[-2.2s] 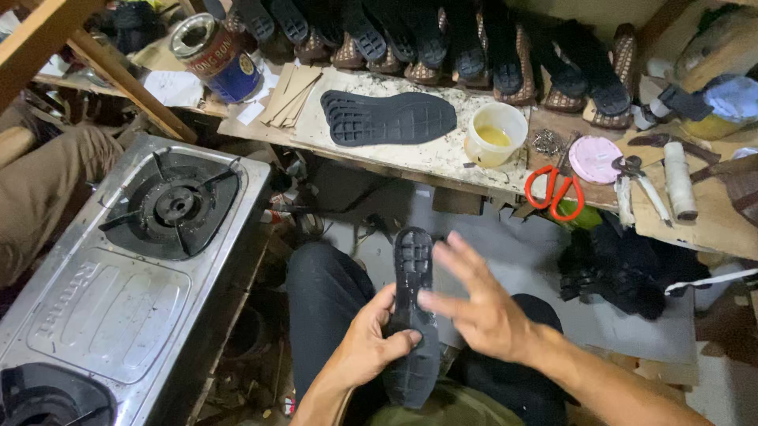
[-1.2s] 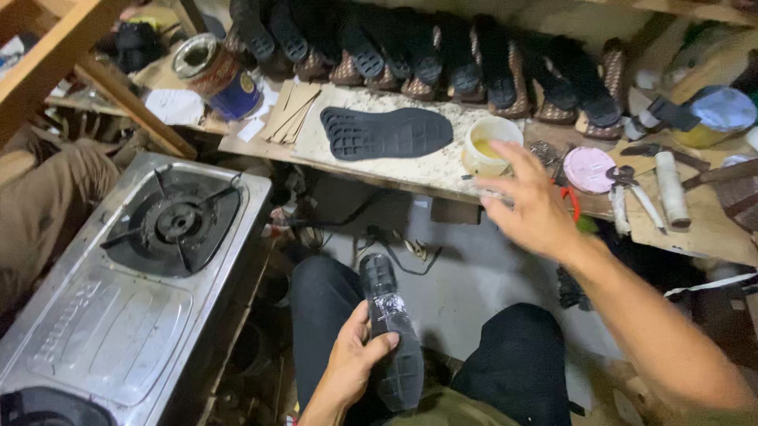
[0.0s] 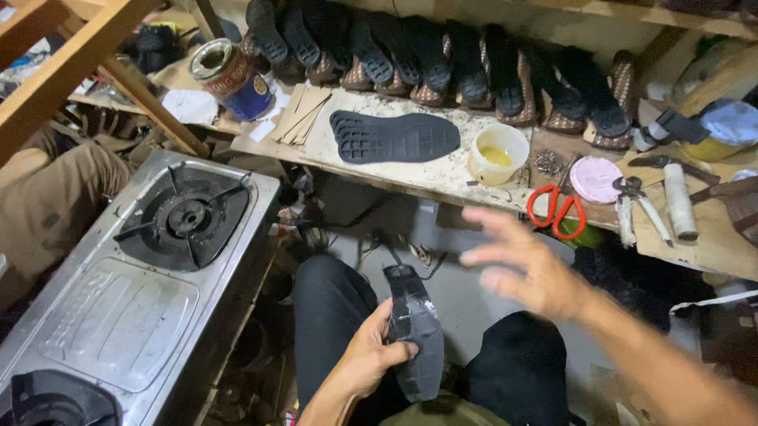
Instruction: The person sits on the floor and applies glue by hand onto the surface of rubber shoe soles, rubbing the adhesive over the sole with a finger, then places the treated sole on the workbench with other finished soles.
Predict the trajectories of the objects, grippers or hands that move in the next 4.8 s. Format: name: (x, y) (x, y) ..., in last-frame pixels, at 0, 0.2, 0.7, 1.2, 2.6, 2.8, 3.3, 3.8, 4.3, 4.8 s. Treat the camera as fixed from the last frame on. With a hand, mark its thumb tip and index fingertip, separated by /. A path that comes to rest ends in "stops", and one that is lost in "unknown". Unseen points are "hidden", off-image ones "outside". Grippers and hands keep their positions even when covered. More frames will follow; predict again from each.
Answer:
black rubber shoe sole: (416, 331) (418, 324) (420, 327) (423, 327) (419, 308) (420, 300) (419, 299) (406, 285) (420, 347) (426, 342)
left hand: (415, 352)/(420, 305) (419, 352)/(424, 300) (418, 356)/(425, 303) (422, 357)/(428, 299) (425, 329)/(420, 283) (423, 322)/(418, 276) (424, 324)/(417, 275) (427, 328)/(408, 283) (365, 314)/(436, 307) (361, 313)/(443, 297)
right hand: (491, 287)/(472, 265) (469, 346)/(436, 330) (486, 337)/(454, 330) (479, 332)/(450, 319) (468, 344)/(447, 332) (468, 342)/(445, 328) (464, 337)/(440, 327) (460, 339)/(459, 292) (470, 307)/(468, 267) (465, 338)/(447, 309)

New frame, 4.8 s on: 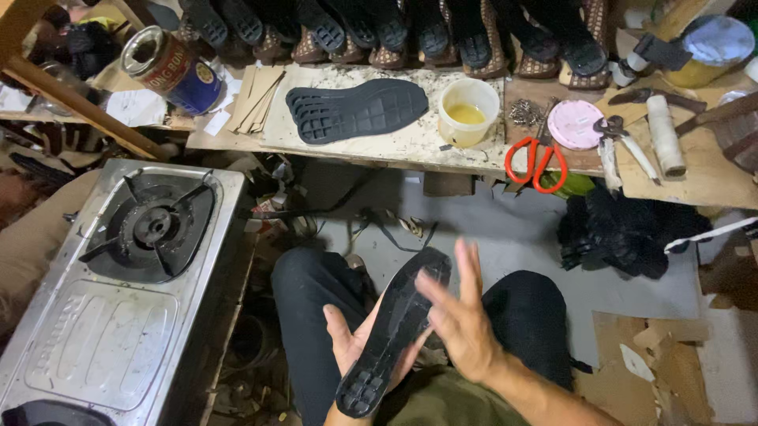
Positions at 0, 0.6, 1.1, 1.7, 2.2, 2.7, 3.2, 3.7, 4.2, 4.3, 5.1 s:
black rubber shoe sole: (396, 329) (380, 326) (373, 315) (357, 292) (360, 233) hidden hidden hidden hidden hidden hidden
black rubber shoe sole: (364, 111) (364, 111) (364, 111) (364, 111) (364, 111) (364, 111) (364, 111) (364, 111) (354, 115) (355, 114) (436, 327)
left hand: (322, 308)/(410, 278) (306, 299)/(386, 264) (317, 287)/(365, 255) (309, 298)/(316, 256) (247, 260)/(238, 236) (253, 229)/(242, 212) (264, 219)/(254, 204) (264, 236)/(251, 220) (260, 239)/(251, 220) (266, 239)/(260, 220) (397, 380)/(411, 334)
right hand: (437, 318)/(419, 289) (428, 304)/(415, 275) (402, 340)/(392, 314) (390, 362)/(396, 304) (397, 251)/(403, 224) (354, 132)/(366, 112) (351, 154)/(353, 131) (347, 224)/(334, 205) (318, 144)/(296, 112) (324, 147)/(295, 118) (429, 332)/(388, 300)

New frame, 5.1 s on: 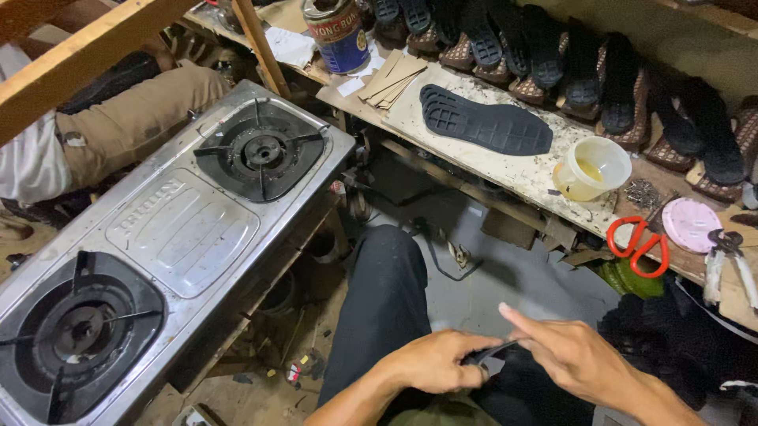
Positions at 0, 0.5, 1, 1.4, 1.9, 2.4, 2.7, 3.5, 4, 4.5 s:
black rubber shoe sole: (488, 353) (494, 339) (443, 335) (442, 324) (472, 337) (480, 366) (472, 347) (469, 334) (448, 347) (446, 340)
left hand: (479, 380)/(495, 345) (504, 366)/(504, 374) (457, 335)/(462, 325) (464, 306)/(473, 300) (515, 314)/(528, 295) (532, 355)/(548, 334) (512, 321)/(527, 312) (496, 297)/(512, 298) (462, 307)/(477, 300) (450, 366)/(468, 336)
right hand: (530, 348)/(506, 301) (561, 280)/(566, 242) (576, 162)/(588, 159) (649, 138)/(636, 152) (573, 347)/(560, 316) (595, 345)/(574, 320) (584, 370)/(564, 353) (556, 342)/(531, 335) (596, 287)/(588, 262) (577, 170)/(595, 155)

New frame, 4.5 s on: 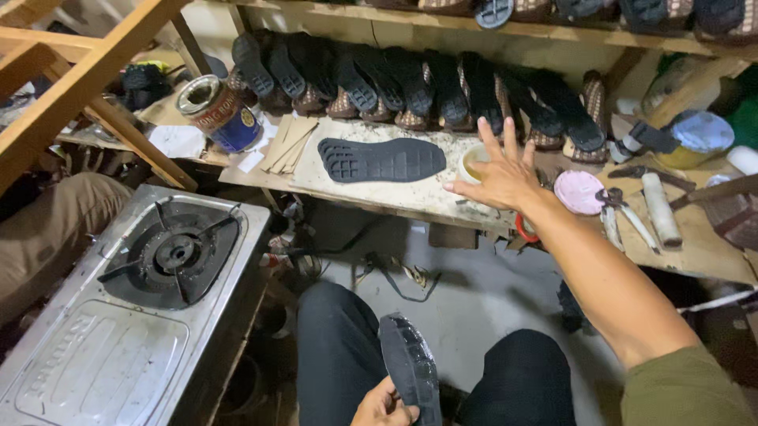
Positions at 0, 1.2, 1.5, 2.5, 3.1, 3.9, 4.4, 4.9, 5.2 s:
black rubber shoe sole: (413, 376) (451, 361) (442, 356) (432, 334) (471, 385) (407, 347) (418, 338) (441, 373) (448, 387)
left hand: (409, 412)/(419, 373) (443, 378)/(453, 337) (438, 382)/(445, 336) (429, 350)/(420, 316) (395, 376)/(437, 358) (413, 363)/(408, 320) (415, 346)/(417, 305) (438, 376)/(444, 327) (449, 397)/(454, 347)
right hand: (450, 193)/(465, 172) (499, 379)/(482, 378) (489, 395)/(471, 397) (483, 391)/(463, 391) (507, 333)/(511, 271) (450, 185)/(467, 172) (508, 169)/(494, 167) (486, 327)/(458, 317) (493, 340)/(460, 325)

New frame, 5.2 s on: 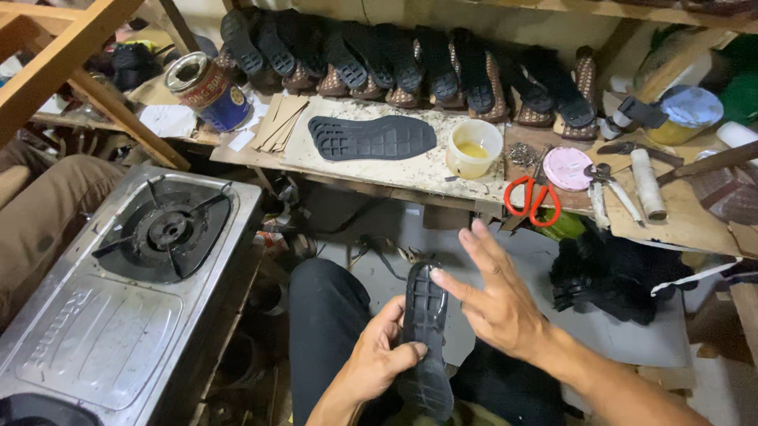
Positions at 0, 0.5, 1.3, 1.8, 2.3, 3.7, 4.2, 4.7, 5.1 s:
black rubber shoe sole: (424, 341) (407, 322) (400, 324) (402, 321) (411, 320) (372, 286) (387, 361) (378, 349) (378, 348)
left hand: (425, 349)/(431, 305) (404, 323)/(405, 289) (402, 351)/(406, 305) (403, 338)/(405, 300) (411, 334)/(414, 292) (382, 300)/(372, 270) (356, 319)/(403, 312) (319, 317)/(398, 294) (324, 313)/(400, 288)
right hand: (468, 297)/(435, 281) (442, 353)/(430, 322) (450, 330)/(424, 331) (450, 328)/(427, 323) (450, 319)/(422, 312) (446, 353)/(434, 332) (451, 323)/(435, 268) (436, 325)/(421, 294) (411, 345)/(401, 316)

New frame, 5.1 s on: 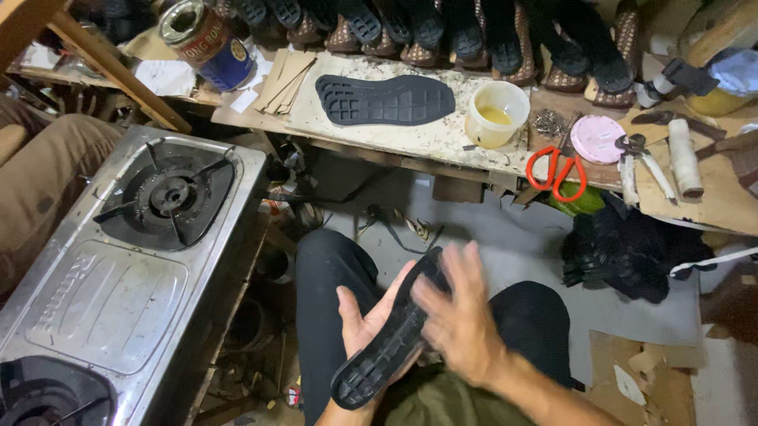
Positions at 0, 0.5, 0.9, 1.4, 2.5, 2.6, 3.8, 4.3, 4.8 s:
black rubber shoe sole: (393, 329) (405, 308) (399, 300) (379, 296) (375, 244) (374, 229) hidden hidden hidden
left hand: (336, 290)/(418, 266) (339, 281)/(407, 260) (334, 275)/(398, 249) (307, 276)/(372, 244) (257, 246)/(284, 221) (252, 245)/(281, 220) (302, 193)/(322, 176) (302, 215)/(326, 198) (310, 220)/(332, 201)
right hand: (428, 326)/(417, 295) (414, 371)/(398, 335) (402, 369)/(388, 332) (400, 391)/(390, 355) (403, 266)/(408, 241) (387, 238)/(396, 218) (364, 198)/(358, 178) (369, 189)/(362, 161) (377, 120)/(368, 73)

